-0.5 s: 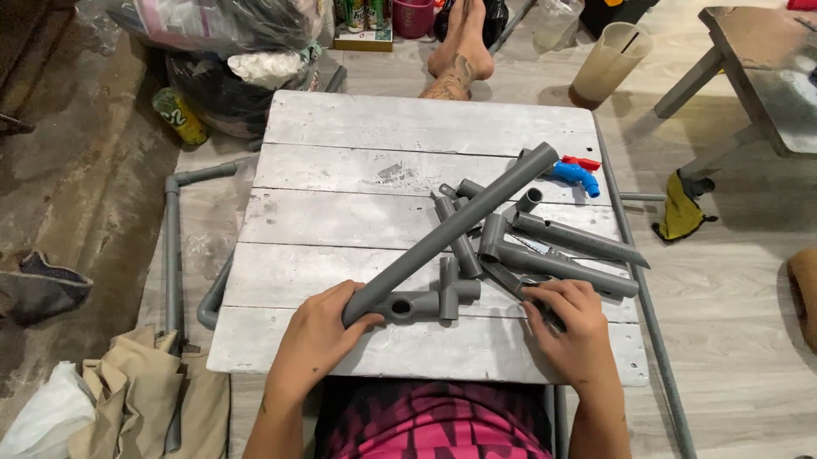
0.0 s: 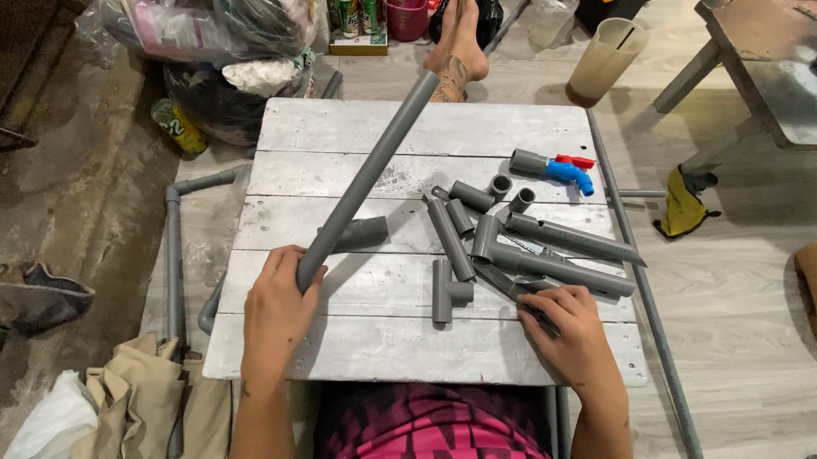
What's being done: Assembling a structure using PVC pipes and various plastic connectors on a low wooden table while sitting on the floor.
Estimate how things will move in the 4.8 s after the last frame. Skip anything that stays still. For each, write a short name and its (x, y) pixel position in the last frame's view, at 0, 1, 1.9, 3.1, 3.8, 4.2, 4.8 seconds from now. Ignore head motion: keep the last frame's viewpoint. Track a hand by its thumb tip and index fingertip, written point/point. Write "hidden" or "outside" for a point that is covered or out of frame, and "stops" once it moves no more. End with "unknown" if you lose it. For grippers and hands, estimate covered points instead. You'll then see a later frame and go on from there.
long gray PVC pipe: (368, 179) (339, 177) (355, 174) (379, 181) (338, 177) (220, 287) (265, 302)
short gray notched pipe piece: hidden hidden hidden (544, 289) (518, 266) (487, 272) (483, 295)
left hand: (321, 272)/(307, 264) (323, 290)/(316, 302) (335, 295)/(332, 302) (342, 299)/(341, 297) (345, 305)/(357, 297) (353, 299)/(348, 286) (369, 309)/(360, 298)
right hand: (519, 317)/(520, 299) (523, 301)/(523, 284) (519, 300)/(522, 283) (540, 268)/(547, 272) (504, 274)/(515, 267) (488, 283)/(525, 274) (464, 303)/(461, 291)

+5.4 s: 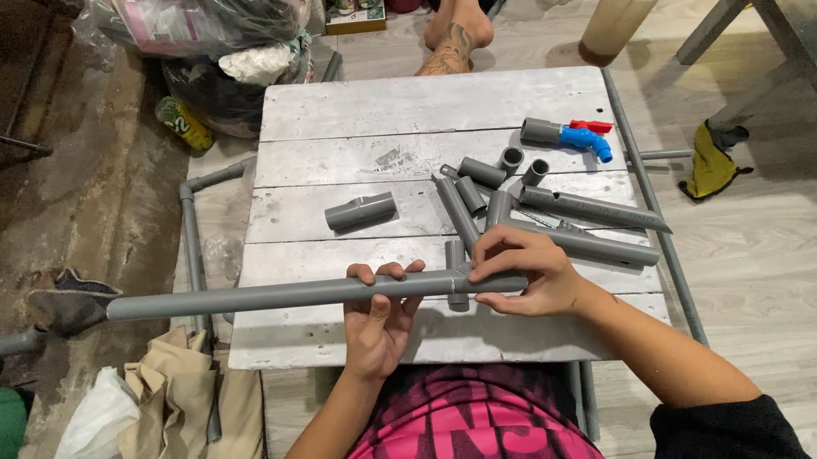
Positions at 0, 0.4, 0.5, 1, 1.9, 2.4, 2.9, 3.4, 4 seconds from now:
long gray PVC pipe: (281, 297) (277, 298) (277, 298) (287, 290) (302, 294) (348, 313) (407, 309) (411, 320) (419, 322)
short gray notched pipe piece: (493, 280) (493, 278) (492, 279) (512, 210) (531, 179) stops
flat dark file: (536, 276) (536, 276) (536, 276) (536, 276) (536, 276) (536, 276) (531, 269) (539, 265) (454, 301)
left hand: (380, 294)/(369, 284) (381, 292)/(370, 283) (381, 291)/(370, 283) (378, 290)/(369, 281) (371, 303)/(365, 289) (420, 388)/(430, 376) (418, 326)/(420, 267) (425, 328)/(433, 287) (438, 331)/(445, 292)
right hand: (474, 293)/(471, 281) (475, 290)/(473, 278) (473, 290)/(472, 279) (502, 215)/(497, 204) (485, 268)/(470, 241) (462, 321)/(467, 293) (535, 284)/(539, 266) (549, 275)/(550, 269) (471, 313)/(460, 298)

